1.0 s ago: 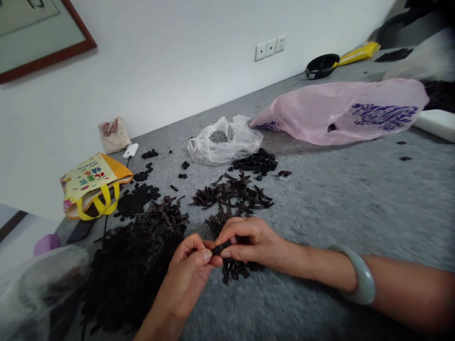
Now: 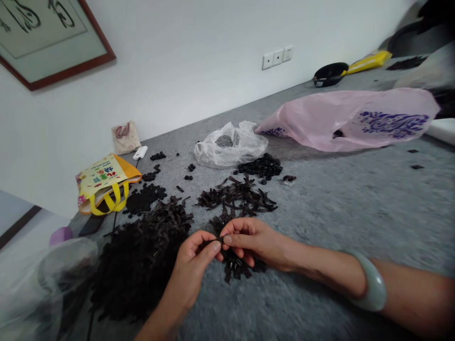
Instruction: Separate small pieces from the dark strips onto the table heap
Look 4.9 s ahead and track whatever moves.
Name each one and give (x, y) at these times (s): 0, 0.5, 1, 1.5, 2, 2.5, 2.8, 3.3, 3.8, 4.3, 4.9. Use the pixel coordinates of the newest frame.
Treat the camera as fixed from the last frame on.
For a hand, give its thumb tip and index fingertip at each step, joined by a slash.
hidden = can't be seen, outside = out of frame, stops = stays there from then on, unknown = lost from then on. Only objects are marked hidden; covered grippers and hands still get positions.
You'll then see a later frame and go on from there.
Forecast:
small dark strip: (221, 242) (219, 240) (220, 240) (222, 240) (227, 239) (148, 214) hidden hidden hidden hidden hidden
small dark strip: hidden hidden hidden hidden hidden hidden hidden hidden (240, 206) (233, 228) (224, 239)
left hand: (220, 241)/(220, 245) (216, 238)/(210, 231) (220, 244)/(215, 244) (221, 243)/(217, 245) (227, 243)/(225, 238) (146, 218)/(144, 212) (136, 221)/(136, 214) (198, 234)/(200, 233) (215, 252)/(221, 250) (217, 241)/(216, 241) (221, 246)/(221, 239)
right hand: (221, 241)/(224, 244) (218, 241)/(221, 240) (219, 247)/(221, 230) (223, 248)/(227, 241) (229, 241)/(233, 242) (260, 181)/(258, 185) (255, 199)/(251, 200) (245, 219)/(239, 221) (243, 208)/(241, 210) (234, 232)/(233, 229) (227, 244)/(227, 242)

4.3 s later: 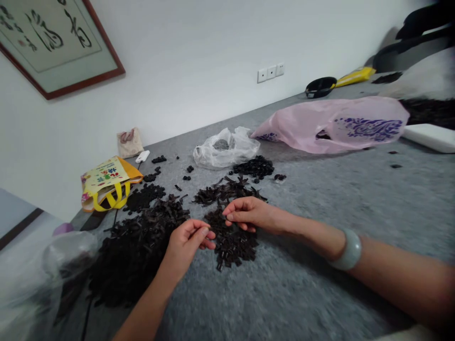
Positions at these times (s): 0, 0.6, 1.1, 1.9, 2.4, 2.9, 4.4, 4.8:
small dark strip: (224, 217) (216, 227) (216, 228) (217, 230) (218, 232) (219, 231) (220, 233) (216, 233)
left hand: (209, 229)/(209, 230) (213, 233)/(213, 227) (217, 232)/(217, 224) (213, 240)/(213, 226) (214, 240)/(216, 227) (215, 236)/(219, 228) (220, 233)/(215, 230) (215, 231)/(207, 232)
right hand: (225, 219)/(224, 219) (218, 230)/(219, 231) (217, 229)/(220, 232) (223, 232)/(222, 236) (223, 233)/(222, 237) (227, 234)/(223, 239) (222, 241)/(219, 232) (220, 235)/(215, 232)

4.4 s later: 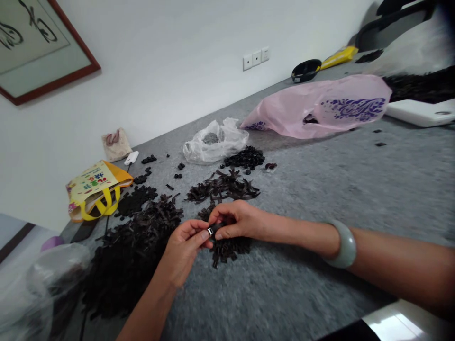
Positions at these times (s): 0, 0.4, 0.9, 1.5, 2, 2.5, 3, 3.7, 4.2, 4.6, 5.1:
small dark strip: (213, 230) (208, 231) (205, 228) (204, 231) (203, 228) (206, 229) (206, 234) (207, 235) (209, 233) (205, 232) (210, 230)
left hand: (212, 231)/(207, 228) (206, 230)/(200, 231) (195, 232)/(197, 223) (199, 227)/(199, 228) (197, 225)/(198, 226) (206, 229)/(203, 236) (208, 233)/(200, 237) (207, 233)/(202, 230) (209, 233)/(206, 238) (205, 235)/(205, 240) (204, 229)/(203, 236)
right hand: (215, 239)/(212, 229) (213, 233)/(207, 231) (212, 232)/(209, 227) (207, 234)/(205, 232) (205, 231)/(205, 227) (205, 231)/(205, 232) (207, 235)/(203, 232) (211, 240)/(207, 236) (211, 239)/(205, 233) (211, 238)/(207, 232) (212, 235)/(205, 230)

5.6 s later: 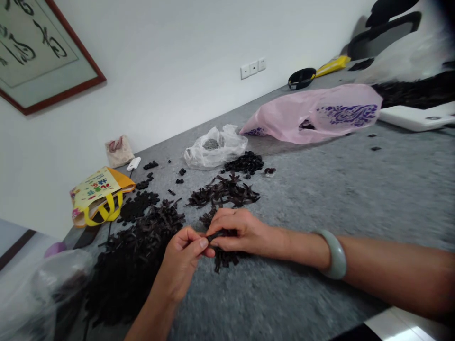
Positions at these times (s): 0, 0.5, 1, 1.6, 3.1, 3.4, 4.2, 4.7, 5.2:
small dark strip: (215, 236) (209, 236) (208, 239) (209, 234) (209, 229) (206, 228) (208, 232) (211, 230) (144, 219)
left hand: (210, 239)/(200, 245) (207, 238)/(197, 244) (205, 242)/(199, 245) (207, 236)/(204, 237) (206, 235)/(204, 230) (204, 232)/(203, 225) (205, 237)/(207, 232) (208, 235)/(211, 233) (140, 221)/(142, 216)
right hand: (213, 244)/(207, 241) (212, 240)/(206, 237) (209, 240)/(208, 241) (213, 237)/(210, 236) (210, 234)/(210, 228) (209, 234)/(210, 229) (208, 234)/(212, 236) (213, 231)/(219, 233) (232, 192)/(229, 193)

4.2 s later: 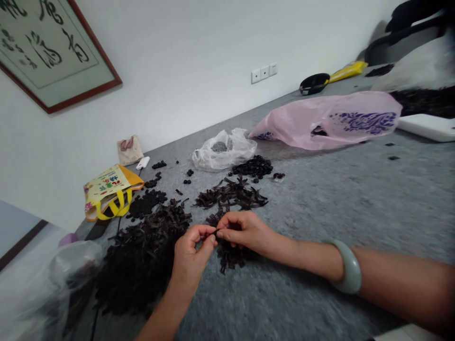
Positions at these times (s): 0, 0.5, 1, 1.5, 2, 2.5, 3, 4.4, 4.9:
small dark strip: (216, 232) (219, 230) (154, 215) hidden hidden hidden hidden hidden hidden
small dark strip: hidden hidden hidden hidden hidden (226, 212) (218, 230) (220, 236) (220, 236)
left hand: (212, 237)/(215, 232) (216, 235)/(219, 234) (150, 217)/(153, 213) (181, 223)/(183, 220) (209, 239)/(214, 239) (210, 238)/(212, 237) (214, 237)/(214, 228) (219, 242)/(221, 235) (221, 235)/(217, 238)
right hand: (216, 234)/(220, 236) (222, 232)/(227, 234) (240, 195)/(237, 196) (232, 203)/(229, 205) (238, 203)/(236, 206) (227, 216)/(224, 214) (220, 235)/(225, 235) (226, 238)/(227, 241) (222, 235)/(224, 237)

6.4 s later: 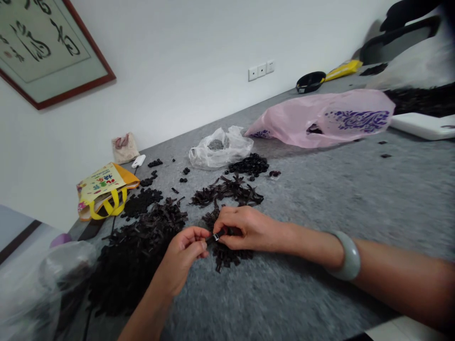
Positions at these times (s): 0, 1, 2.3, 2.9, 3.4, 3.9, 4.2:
small dark strip: (216, 237) (215, 238) (209, 227) (209, 231) (209, 233) (209, 235) (210, 239)
left hand: (212, 240)/(210, 236) (211, 237)/(211, 244) (203, 225)/(202, 225) (213, 233)/(204, 237) (211, 236)/(202, 235) (210, 233)/(202, 233) (210, 237)/(203, 234)
right hand: (224, 238)/(216, 238) (220, 240)/(213, 239) (213, 230)/(211, 227) (210, 231)/(211, 233) (210, 234)/(209, 232) (211, 237)/(210, 234) (213, 241)/(211, 239)

